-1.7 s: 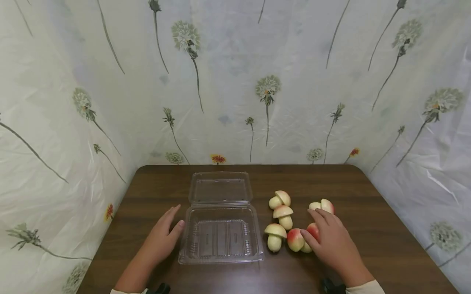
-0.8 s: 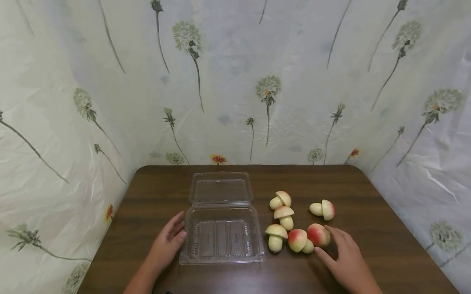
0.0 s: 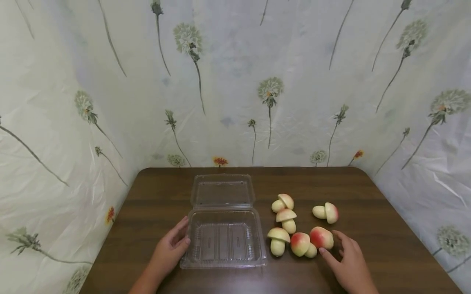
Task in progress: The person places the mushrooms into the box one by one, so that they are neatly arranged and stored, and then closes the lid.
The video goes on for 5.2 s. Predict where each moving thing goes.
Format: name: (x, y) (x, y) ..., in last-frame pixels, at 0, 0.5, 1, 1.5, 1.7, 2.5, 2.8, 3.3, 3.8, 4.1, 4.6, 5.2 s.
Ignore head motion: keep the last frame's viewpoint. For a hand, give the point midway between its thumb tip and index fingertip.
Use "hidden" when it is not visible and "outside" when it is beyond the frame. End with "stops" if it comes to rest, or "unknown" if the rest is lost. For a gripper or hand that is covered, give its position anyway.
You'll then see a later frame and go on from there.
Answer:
red-capped cream toy mushroom: (321, 238) (321, 238) (323, 238) (323, 238) (324, 238) (324, 235) (324, 233) (319, 228) (310, 226) (305, 226) (290, 228) (269, 232)
right hand: (331, 234) (331, 231) (330, 231) (332, 232) (332, 232) (333, 231) (333, 229) (330, 226) (322, 227) (316, 226) (302, 228) (283, 230)

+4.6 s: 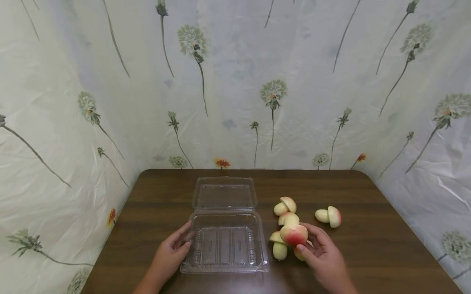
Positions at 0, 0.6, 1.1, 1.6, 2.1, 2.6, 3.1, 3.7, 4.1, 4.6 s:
red-capped cream toy mushroom: (294, 232) (273, 235) (260, 237) (248, 240) (238, 245) (232, 246) (223, 247) (217, 248) (214, 248) (212, 250)
right hand: (305, 231) (286, 233) (273, 235) (260, 237) (250, 241) (243, 243) (235, 243) (229, 243) (227, 244) (224, 246)

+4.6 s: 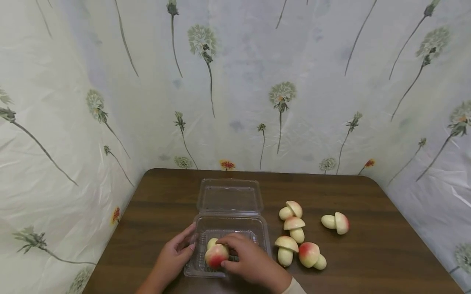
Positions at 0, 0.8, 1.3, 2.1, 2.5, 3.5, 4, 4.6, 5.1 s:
right hand: (228, 249) (226, 253) (225, 253) (223, 246) (224, 244) (242, 240) (257, 238) (276, 234) (293, 230)

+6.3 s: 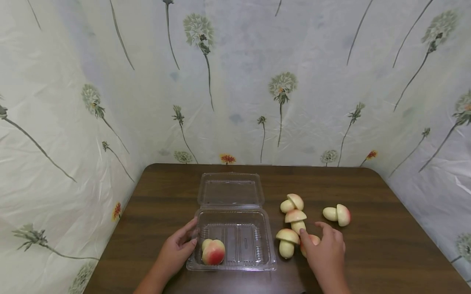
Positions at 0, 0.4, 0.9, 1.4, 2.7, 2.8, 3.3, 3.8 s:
right hand: (314, 223) (314, 225) (313, 227) (313, 231) stops

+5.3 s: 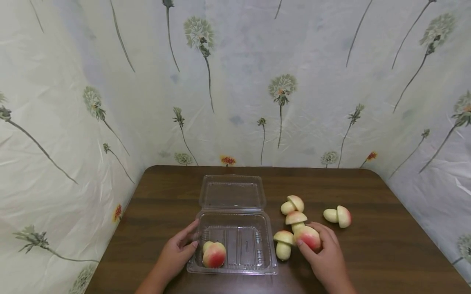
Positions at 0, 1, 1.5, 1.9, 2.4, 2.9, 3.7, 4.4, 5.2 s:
red-capped cream toy mushroom: (308, 238) (294, 241) (279, 243) (271, 247) (260, 248) (254, 249) (246, 247) (241, 248) (239, 250)
right hand: (309, 230) (293, 233) (281, 236) (273, 240) (261, 244) (256, 245) (249, 242) (245, 241) (242, 245)

